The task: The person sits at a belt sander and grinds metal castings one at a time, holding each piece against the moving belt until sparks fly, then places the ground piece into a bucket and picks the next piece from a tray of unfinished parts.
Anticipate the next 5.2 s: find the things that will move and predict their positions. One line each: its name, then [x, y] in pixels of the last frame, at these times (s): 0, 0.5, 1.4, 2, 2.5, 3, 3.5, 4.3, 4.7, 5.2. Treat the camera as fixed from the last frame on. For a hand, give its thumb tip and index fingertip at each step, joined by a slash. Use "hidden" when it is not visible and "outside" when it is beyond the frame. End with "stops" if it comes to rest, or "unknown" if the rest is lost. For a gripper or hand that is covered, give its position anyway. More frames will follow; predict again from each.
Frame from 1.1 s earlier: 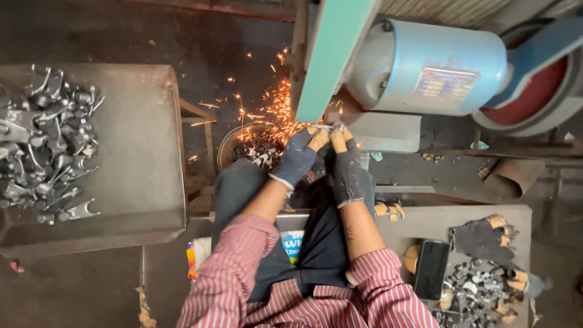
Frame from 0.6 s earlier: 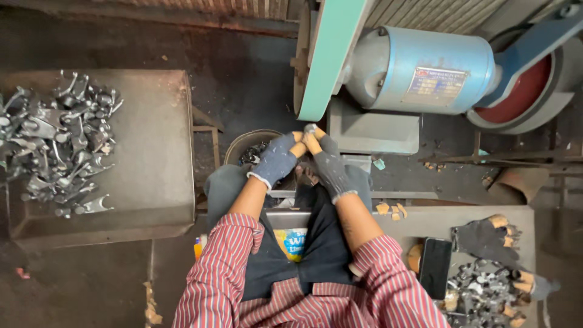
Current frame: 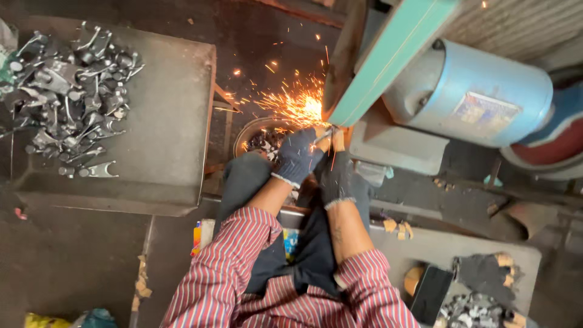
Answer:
forked metal casting: [328, 133] [336, 129] [346, 132] [340, 147] [336, 149] [326, 148] [324, 166] [326, 136] stops
left hand: [329, 140]/[323, 134] [327, 140]/[338, 137] [345, 132]/[342, 132] [334, 156]/[334, 143] [338, 169]/[344, 157] [325, 146]/[330, 138] [331, 190]/[323, 147] [331, 139]/[339, 135] [325, 147]/[333, 138] [323, 141]/[321, 132]
right hand: [337, 129]/[323, 129] [330, 133]/[327, 132] [354, 134]/[344, 128] [337, 168]/[344, 157] [330, 169]/[330, 149] [321, 157]/[323, 140] [320, 177]/[316, 166] [321, 144]/[322, 133] [329, 137]/[321, 136] [327, 139]/[322, 140]

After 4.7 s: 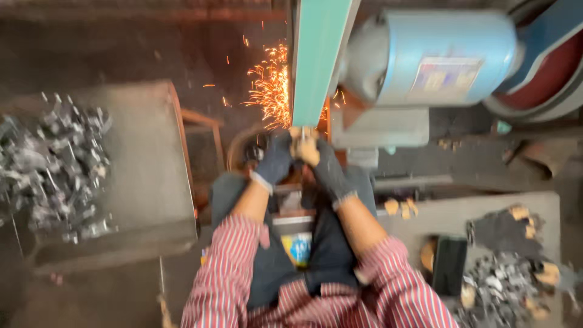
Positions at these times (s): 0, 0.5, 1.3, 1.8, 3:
forked metal casting: [304, 136] [302, 132] [325, 122] [271, 192] hidden
forked metal casting: [97, 229] [97, 229] [97, 229] hidden [299, 130]
left hand: [305, 146]/[311, 134] [299, 142]/[296, 132] [341, 129]/[343, 122] [114, 215]/[108, 209] [300, 136]/[304, 129]
right hand: [305, 136]/[297, 137] [305, 138]/[302, 139] [328, 116]/[322, 112] [276, 204]/[279, 183] [310, 128]/[301, 132]

